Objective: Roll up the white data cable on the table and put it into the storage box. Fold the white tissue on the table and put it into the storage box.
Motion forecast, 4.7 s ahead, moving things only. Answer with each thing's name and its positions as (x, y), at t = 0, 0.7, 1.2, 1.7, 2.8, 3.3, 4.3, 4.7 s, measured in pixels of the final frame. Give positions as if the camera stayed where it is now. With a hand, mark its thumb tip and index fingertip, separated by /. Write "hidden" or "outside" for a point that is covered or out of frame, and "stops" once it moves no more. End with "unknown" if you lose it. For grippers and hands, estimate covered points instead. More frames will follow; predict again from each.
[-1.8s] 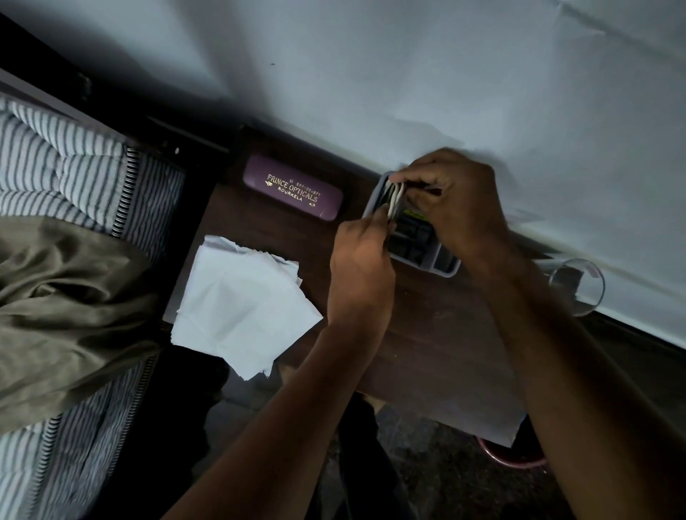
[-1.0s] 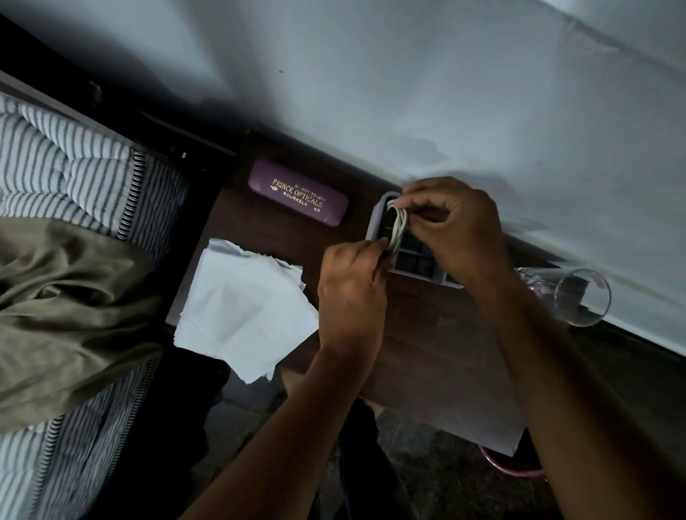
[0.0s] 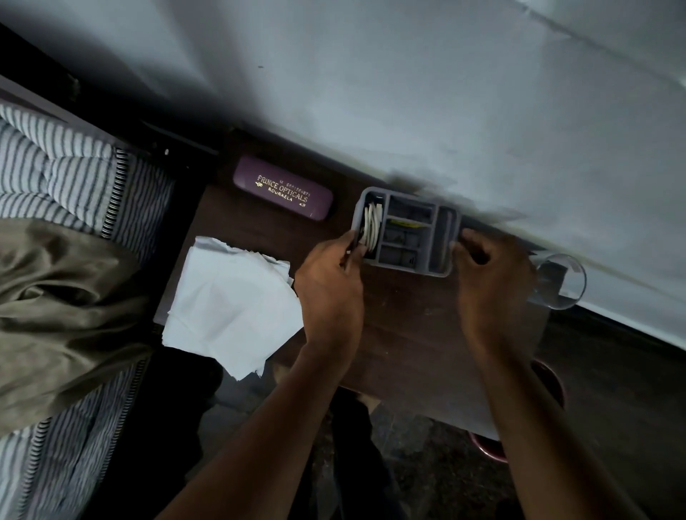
stack of white tissues: (233, 306) (233, 306) (240, 309) (229, 303) (234, 302) (218, 307) (280, 306) (380, 327)
left hand: (358, 247)/(347, 228) (363, 238)/(344, 213) (204, 298)/(210, 286) (194, 310)/(185, 287) (195, 307)/(179, 277) (151, 302)/(174, 299) (235, 302)/(239, 281) (346, 320)/(348, 297)
right hand: (453, 240)/(464, 226) (458, 250)/(456, 252) (288, 327)/(301, 324) (267, 295)/(280, 293) (253, 303)/(263, 296) (242, 313)/(243, 309) (316, 306)/(323, 302) (412, 328)/(412, 327)

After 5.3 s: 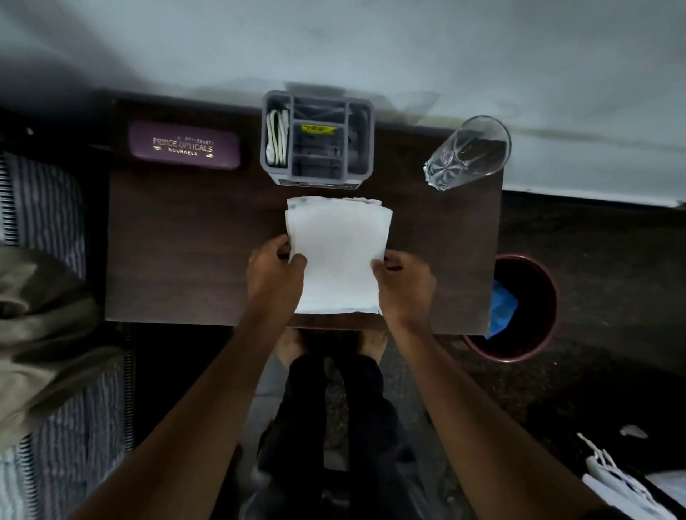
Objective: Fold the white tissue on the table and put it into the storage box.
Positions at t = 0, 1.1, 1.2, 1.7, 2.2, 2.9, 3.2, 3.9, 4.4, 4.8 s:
stack of white tissues: (338, 254) (341, 250) (341, 252) (329, 240) (345, 253) (438, 111) (418, 99) (401, 112) (390, 107) (397, 102)
left hand: (296, 255)/(291, 234) (315, 248)/(310, 255) (317, 252)/(310, 250) (336, 232)/(338, 244) (328, 239)/(342, 230) (369, 143)/(367, 128) (352, 113)/(374, 137) (339, 106)/(365, 112) (341, 100)/(362, 103) (337, 94)/(363, 99)
right hand: (380, 258)/(376, 257) (364, 251)/(373, 256) (363, 253)/(372, 258) (324, 263)/(332, 250) (330, 292)/(331, 265) (387, 127)/(416, 114) (370, 121)/(381, 123) (359, 143)/(363, 137) (357, 140)/(356, 136) (363, 130)/(375, 122)

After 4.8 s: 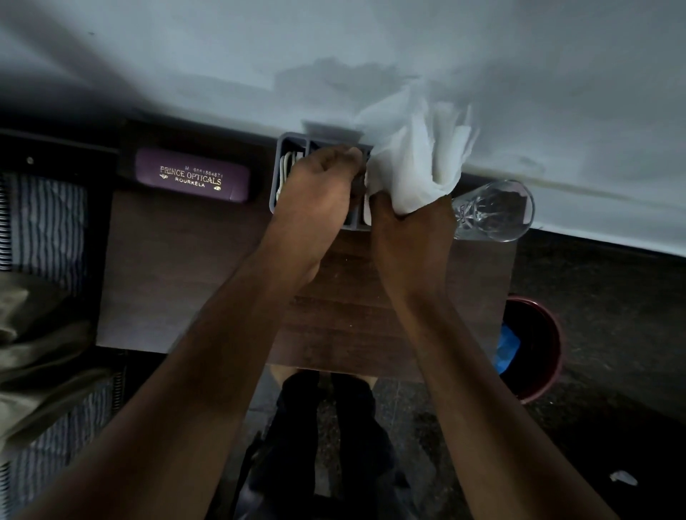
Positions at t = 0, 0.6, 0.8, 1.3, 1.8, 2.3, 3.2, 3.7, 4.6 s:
stack of white tissues: (418, 158) (407, 161) (405, 163) (390, 173) (394, 171) (403, 178) stops
gray compartment storage box: (324, 161) (324, 161) (324, 161) (324, 161) (332, 183) (335, 182) (340, 185) (337, 185) (350, 189)
clear drinking glass: (492, 211) (492, 211) (492, 211) (492, 211) (492, 211) (492, 211) (494, 213) (472, 210) (476, 209)
left hand: (356, 153)/(383, 163) (359, 166)/(380, 159) (361, 166)/(388, 163) (365, 161)/(389, 163) (273, 161)/(278, 141) (268, 177)/(267, 169) (312, 214)/(313, 189) (296, 213)/(294, 191) (201, 194)/(147, 145)
right hand: (379, 189)/(393, 179) (366, 202)/(395, 176) (372, 194)/(401, 184) (366, 202)/(388, 196) (367, 205)/(395, 199) (385, 250)/(390, 199) (446, 234)/(526, 216) (424, 235)/(476, 221) (397, 227)/(398, 214)

